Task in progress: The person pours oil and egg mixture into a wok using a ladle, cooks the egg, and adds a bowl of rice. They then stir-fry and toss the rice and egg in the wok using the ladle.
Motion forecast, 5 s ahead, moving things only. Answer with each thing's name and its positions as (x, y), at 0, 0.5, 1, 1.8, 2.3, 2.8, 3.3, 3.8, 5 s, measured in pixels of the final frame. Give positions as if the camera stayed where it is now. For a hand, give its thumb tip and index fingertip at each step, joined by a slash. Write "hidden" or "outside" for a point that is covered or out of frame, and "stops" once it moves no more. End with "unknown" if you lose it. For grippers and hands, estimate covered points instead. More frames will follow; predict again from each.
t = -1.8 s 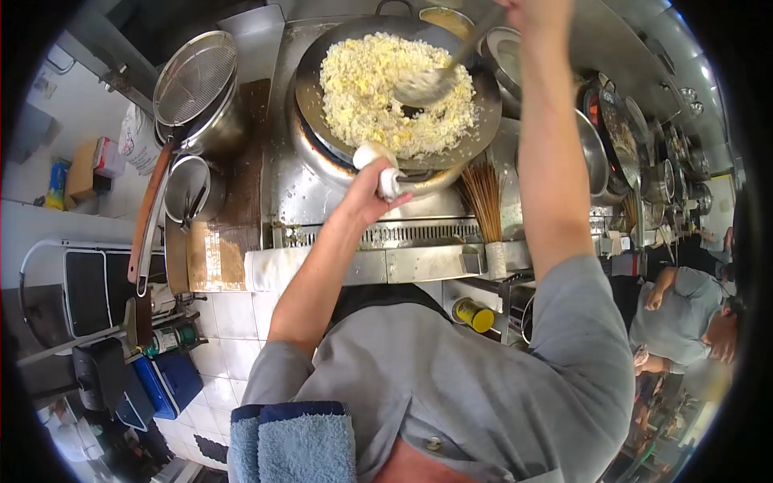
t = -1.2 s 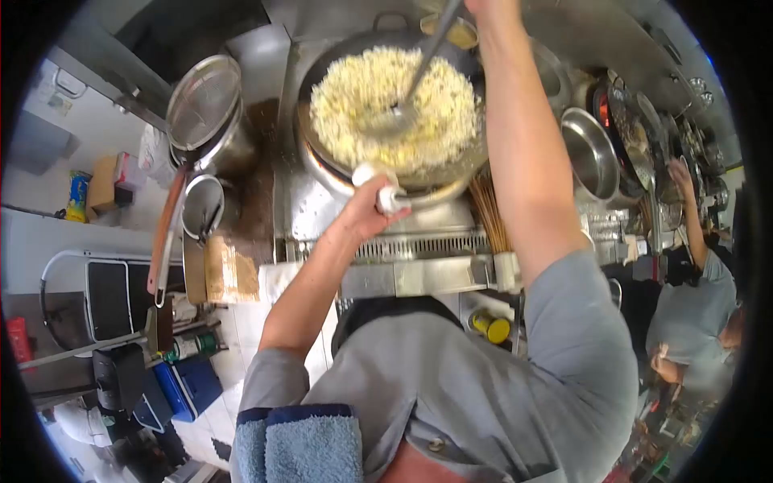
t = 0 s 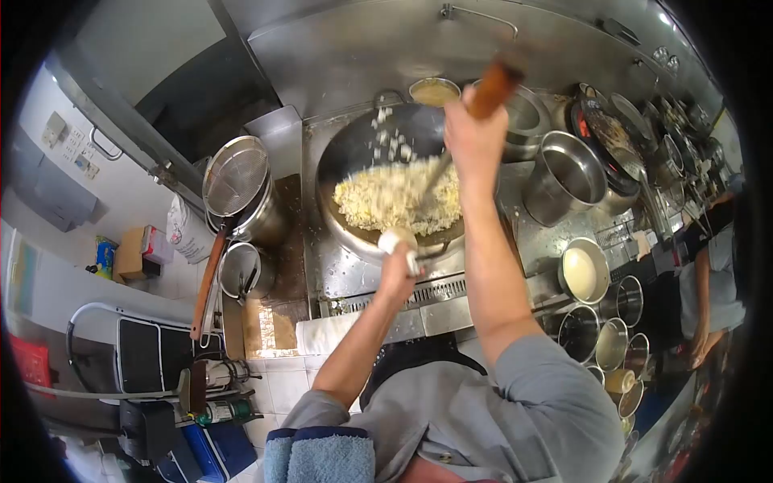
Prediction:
large black wok: (395, 176) (387, 208) (383, 217) (381, 192) (383, 168) (384, 170) (379, 171) (384, 167) (400, 210)
metal ladle with wooden handle: (443, 163) (442, 112) (445, 130) (434, 55) (432, 137) (397, 125) (389, 142) (415, 95) (455, 109)
folded white cloth: (400, 246) (387, 294) (375, 303) (376, 253) (380, 230) (380, 231) (379, 232) (380, 230) (409, 298)
left hand: (406, 251)/(409, 246) (399, 286)/(398, 274) (390, 294)/(389, 277) (385, 253)/(384, 245) (388, 223)/(392, 226) (388, 225)/(394, 230) (389, 226)/(395, 232) (389, 228)/(393, 229) (417, 282)/(418, 275)
right hand: (456, 71)/(475, 89) (462, 38)/(474, 49) (468, 34)/(482, 49) outside (430, 69)/(448, 79) (388, 21)/(399, 26) (403, 86)/(419, 98) (430, 24)/(437, 33) (470, 32)/(485, 44)

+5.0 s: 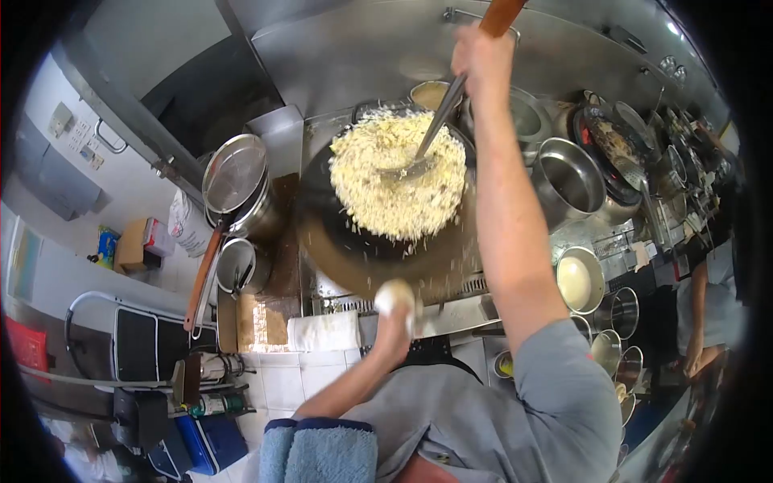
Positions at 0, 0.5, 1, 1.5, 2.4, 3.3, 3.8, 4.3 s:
large black wok: (390, 213) (387, 213) (384, 180) (379, 172) (382, 170) (375, 171) (381, 185) (396, 214)
metal ladle with wooden handle: (442, 114) (447, 152) (425, 183) (415, 80) (382, 130) (409, 98) (406, 120) (460, 122)
folded white cloth: (396, 301) (380, 302) (380, 240) (371, 231) (375, 233) (375, 235) (389, 254) (402, 308)
left hand: (404, 284)/(405, 278) (390, 289)/(394, 283) (391, 245)/(397, 242) (380, 226)/(383, 225) (382, 229)/(386, 230) (383, 230)/(389, 233) (395, 255)/(397, 246) (410, 291)/(411, 279)
right hand: (459, 36)/(474, 48) (471, 59)/(492, 79) (448, 100)/(455, 120) outside (383, 18)/(392, 31) (417, 26)/(431, 36) (417, 48)/(425, 62) (468, 34)/(486, 49)

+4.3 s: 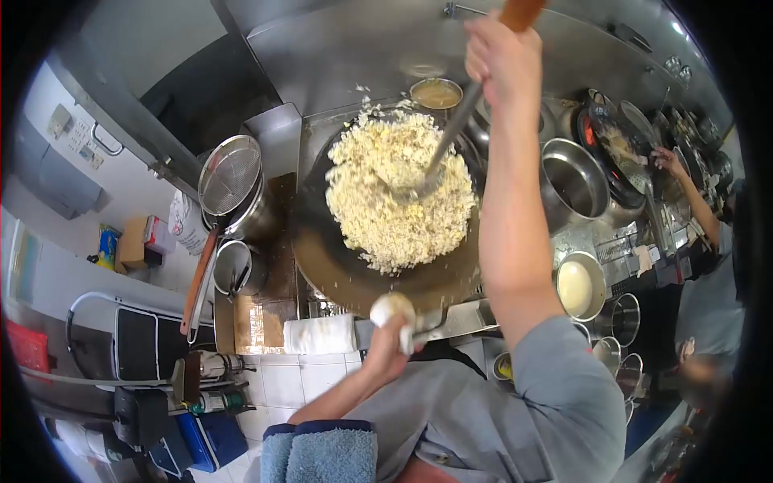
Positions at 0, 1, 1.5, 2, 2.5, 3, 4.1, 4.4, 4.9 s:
large black wok: (390, 220) (379, 180) (380, 179) (380, 178) (380, 178) (381, 171) (385, 169) (386, 168) (387, 180)
metal ladle with wooden handle: (454, 127) (399, 85) (399, 104) (399, 119) (400, 131) (399, 113) (407, 104) (412, 106) (423, 153)
folded white cloth: (395, 316) (367, 235) (368, 236) (369, 236) (369, 237) (372, 236) (372, 239) (374, 239) (390, 247)
left hand: (404, 300)/(406, 287) (375, 233)/(380, 231) unknown
right hand: (464, 31)/(483, 47) outside unknown

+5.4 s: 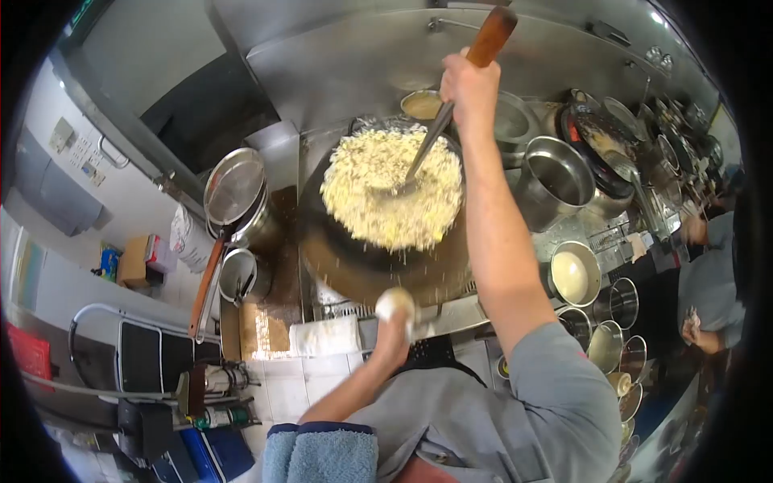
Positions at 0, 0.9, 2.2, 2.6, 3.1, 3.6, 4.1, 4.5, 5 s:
large black wok: (386, 214) (386, 195) (379, 174) (389, 173) (392, 176) (399, 212) (394, 190) (383, 192) (375, 190)
metal ladle with wooden handle: (436, 129) (466, 208) (430, 209) (441, 205) (441, 235) (449, 225) (448, 238) (465, 272) (460, 182)
folded white cloth: (397, 308) (376, 268) (370, 246) (376, 238) (392, 240) (404, 298) (390, 267) (381, 265) (377, 245)
left hand: (404, 298)/(404, 286) (383, 272)/(385, 263) (366, 235)/(382, 237) (379, 232)/(388, 234) (397, 242)/(400, 239) (412, 289)/(413, 280) (397, 273)/(400, 268) (388, 257)/(392, 251) (386, 244)/(387, 242)
right hand: (446, 66)/(463, 79) (507, 214)/(511, 185) (472, 248)/(454, 213) (474, 244)/(458, 210) (481, 287)/(470, 279) (479, 278)/(474, 276) (483, 287)/(481, 290) (517, 325)/(515, 330) (508, 274)/(500, 275)

